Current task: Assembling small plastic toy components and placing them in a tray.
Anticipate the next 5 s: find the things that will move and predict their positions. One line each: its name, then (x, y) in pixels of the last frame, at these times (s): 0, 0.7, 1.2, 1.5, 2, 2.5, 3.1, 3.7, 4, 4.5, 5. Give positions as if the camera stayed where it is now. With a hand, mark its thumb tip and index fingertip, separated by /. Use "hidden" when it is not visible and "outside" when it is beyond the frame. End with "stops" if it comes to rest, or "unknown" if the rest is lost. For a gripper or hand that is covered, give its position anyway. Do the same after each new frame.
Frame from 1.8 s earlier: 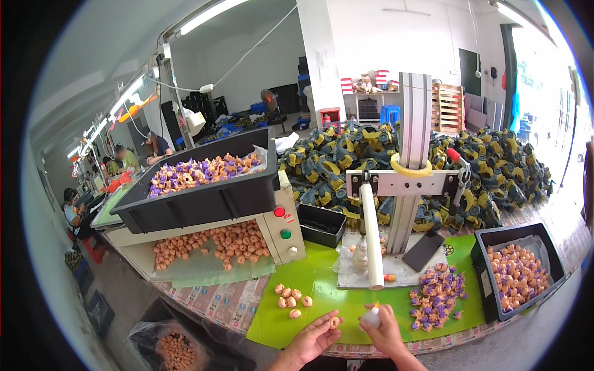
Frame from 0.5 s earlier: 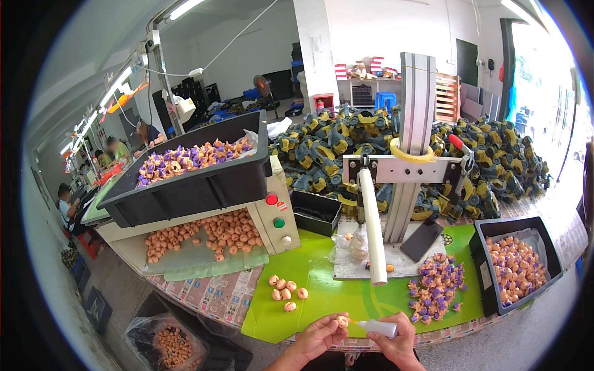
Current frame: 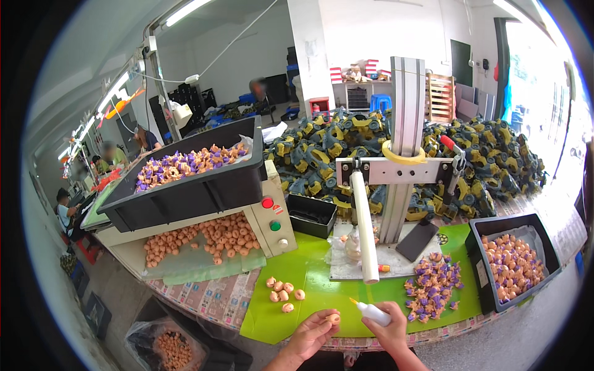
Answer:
white glue bottle with yellow nozzle: (374, 313) (354, 301) stops
white press lever: (365, 225) (365, 225) (365, 225) (365, 225) (365, 225) (365, 225) (365, 225) (357, 133) (351, 138) stops
peach toy head: (334, 319) (342, 323) (345, 327) (346, 327) (351, 330) (353, 337) (349, 335) (330, 327) (290, 325) (288, 313) (346, 254)
purple and peach toy body: hidden hidden (381, 302) (365, 322) (361, 326) (366, 326) (356, 332) (321, 313) (296, 311) (286, 307) (342, 245)
assembled purple and peach toy figure: (354, 247) (354, 247) (354, 247) (354, 247) (354, 247) (354, 247) (354, 247) (354, 247) (355, 246) (434, 252) hidden
left hand: (328, 324)/(333, 312) (326, 329)/(330, 316) (332, 326)/(339, 318) (338, 328)/(347, 321) (342, 328)/(354, 323) (342, 337)/(354, 333) (341, 332)/(349, 327) (315, 318)/(322, 319) (291, 317)/(297, 318) (285, 310)/(291, 306) (347, 253)/(348, 253)
right hand: (365, 319)/(374, 306) (409, 296)/(408, 289) (381, 309)/(383, 300) (367, 327)/(367, 321) (361, 338)/(361, 332) (368, 343)/(362, 341) (364, 337)/(356, 327) (351, 168)/(353, 141) (364, 262)/(359, 246) (432, 260)/(430, 251) (479, 273)/(486, 262)

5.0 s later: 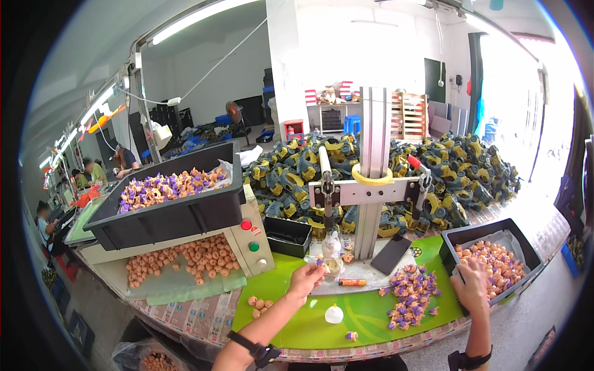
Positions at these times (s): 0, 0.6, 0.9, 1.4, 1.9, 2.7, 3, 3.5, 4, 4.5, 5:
white glue bottle with yellow nozzle: (334, 314) (334, 314) (334, 314) (334, 314) (334, 314) (334, 314) (335, 314) (350, 330) (357, 337) (356, 336) (360, 339)
white press lever: (325, 161) (325, 161) (327, 157) (335, 227) (339, 241) stops
peach toy head: (323, 268) (333, 264) (336, 266) (329, 264) stops
purple and peach toy body: (319, 262) (328, 260) (333, 261) hidden hidden hidden hidden hidden hidden hidden hidden
peach toy head: hidden hidden hidden hidden hidden (274, 306) (266, 302) (301, 330) (322, 334) stops
peach toy head: hidden hidden hidden hidden hidden hidden hidden (298, 341) (320, 342) (323, 342) (320, 346)
left hand: (324, 269)/(326, 270) (334, 266)/(327, 262) (337, 266)/(331, 262) (319, 289)/(315, 272) (281, 319)/(267, 293) (276, 310)/(274, 299) (271, 305)/(271, 296) (296, 334)/(302, 324) (315, 338)/(321, 328) stops
right hand: (456, 279)/(462, 268) (363, 245)/(364, 225) (315, 171)/(335, 151) (327, 291)/(322, 257) (355, 334)/(357, 315) (345, 328)/(352, 305) (334, 323)/(341, 302) (344, 342)/(349, 321) (347, 346)/(360, 334) stops

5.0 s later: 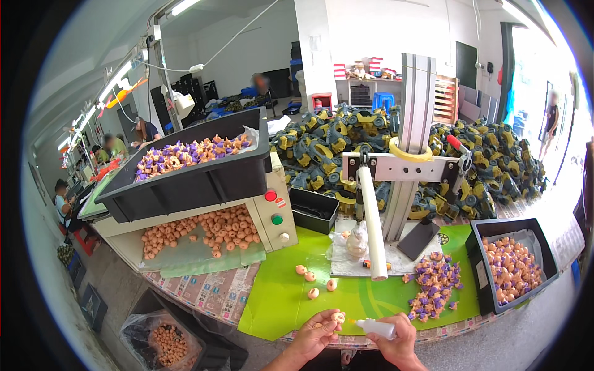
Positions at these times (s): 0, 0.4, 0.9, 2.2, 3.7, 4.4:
white glue bottle with yellow nozzle: (378, 328) (370, 302) (364, 293) stops
white press lever: (373, 222) (373, 222) (373, 222) (373, 222) (365, 122) (360, 134)
purple and peach toy body: hidden hidden hidden hidden (371, 247) (354, 247)
purple and peach toy body: (368, 324) (368, 324) (369, 322) (366, 340) (332, 325) (321, 315)
peach toy head: (338, 317) (334, 318) (336, 324) (355, 340) (331, 338) (320, 329)
left hand: (332, 324)/(337, 312) (327, 321)/(332, 311) (327, 323)/(334, 327) (348, 341)/(356, 337) (323, 329)/(330, 324) (316, 316)/(325, 320)
right hand: (366, 337)/(379, 326) (364, 308)/(374, 296) (370, 325)/(372, 313) (365, 345)/(366, 337) (363, 158)/(365, 128) (355, 264)/(351, 253)

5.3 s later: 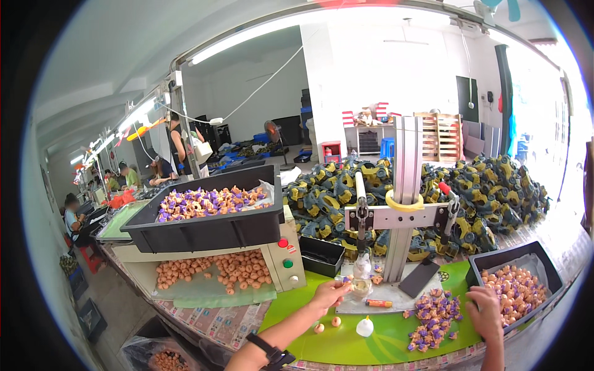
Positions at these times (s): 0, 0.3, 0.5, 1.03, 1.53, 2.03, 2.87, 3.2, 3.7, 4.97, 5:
white glue bottle with yellow nozzle: (365, 326) (365, 326) (365, 326) (365, 326) (365, 326) (365, 326) (377, 345) outside (385, 366) (373, 362) (373, 362)
white press lever: (360, 188) (360, 188) (360, 188) (363, 161) (366, 245) (367, 263) stops
purple and peach toy body: (346, 280) (354, 283) (357, 282) (364, 281) hidden hidden hidden hidden hidden hidden hidden
peach toy head: (349, 286) (359, 285) (361, 284) (367, 284) (360, 286) stops
peach toy head: hidden hidden hidden hidden hidden hidden hidden outside (336, 363) (340, 361) (340, 361)
left hand: (350, 287)/(350, 287) (361, 286)/(356, 279) (363, 286)/(359, 279) (368, 285)/(364, 280) (351, 298)/(354, 290) (322, 354)/(325, 353) outside outside (327, 365)/(337, 358) (333, 364)/(338, 357) (333, 364)/(339, 357)
right hand: (469, 305)/(471, 294) (431, 325)/(431, 315) (415, 311)/(414, 301) (357, 196)/(372, 168) (361, 300)/(367, 280) (364, 339)/(380, 317) (371, 346)/(380, 332) (374, 370)/(381, 352) (379, 370)/(391, 356) outside/(377, 361) outside/(378, 361)

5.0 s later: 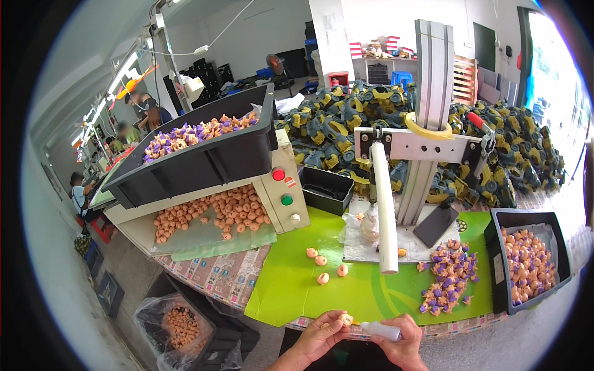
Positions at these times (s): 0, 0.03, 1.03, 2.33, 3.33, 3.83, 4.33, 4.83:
white glue bottle with yellow nozzle: (381, 330) (382, 331) (388, 332) (369, 292) stops
white press lever: (384, 205) (384, 205) (384, 205) (384, 205) (384, 205) (384, 205) (384, 205) (379, 103)
peach toy head: (345, 319) (345, 319) (345, 319) (348, 327) (357, 333) (358, 337) (349, 327) (318, 324)
purple and peach toy body: hidden hidden hidden hidden (369, 334) (369, 338) (355, 321) (317, 315)
left hand: (337, 322)/(343, 314) (337, 322)/(343, 314) (336, 323)/(341, 314) (340, 329)/(346, 322) (347, 333)/(357, 327) (350, 336)/(360, 332) (340, 327)/(349, 323) (311, 322)/(319, 324)
right hand: (371, 337)/(386, 325) (372, 337)/(386, 325) (379, 338)/(391, 326) (422, 271)/(421, 269) (371, 340)/(369, 330) (369, 343)/(367, 334) (375, 306)/(374, 291) (389, 135)/(390, 113)

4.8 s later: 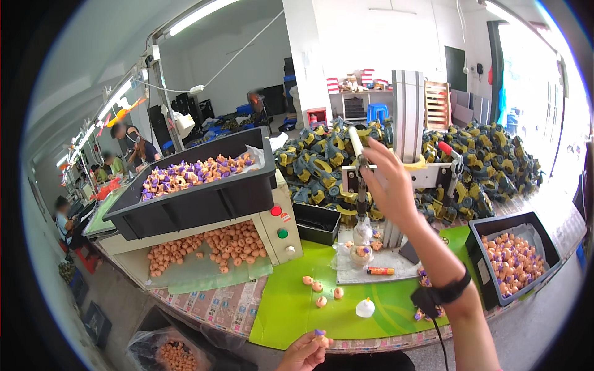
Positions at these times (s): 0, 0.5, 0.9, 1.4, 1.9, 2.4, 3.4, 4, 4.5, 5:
white glue bottle with yellow nozzle: (365, 308) (365, 308) (365, 308) (365, 308) (365, 308) (365, 308) hidden (387, 334) (384, 335) (380, 337)
white press lever: (357, 146) (355, 147) (355, 147) (355, 147) (355, 147) (388, 190) (370, 230) stops
peach toy head: (321, 340) (319, 329) (294, 304) (354, 252) (356, 254) (362, 250) hidden (355, 250) stops
purple and peach toy body: (319, 333) (313, 321) (288, 297) (347, 248) (353, 249) hidden hidden hidden hidden hidden
left hand: (314, 339)/(322, 341) (311, 328)/(319, 326) (288, 303)/(291, 297) (356, 252)/(352, 252) (357, 254)/(351, 251) (364, 255)/(358, 251) (304, 328)/(311, 327) (331, 329)/(338, 321) (334, 336)/(339, 325) (337, 340)/(340, 328)
right hand: (367, 172)/(367, 154) (356, 271)/(352, 261) (497, 261)/(503, 248) (449, 281)/(453, 267) (370, 214)/(373, 189) (355, 196)/(360, 193) (362, 320)/(364, 306) (378, 342)/(389, 323) (377, 342)/(388, 327) (368, 347)/(382, 330)

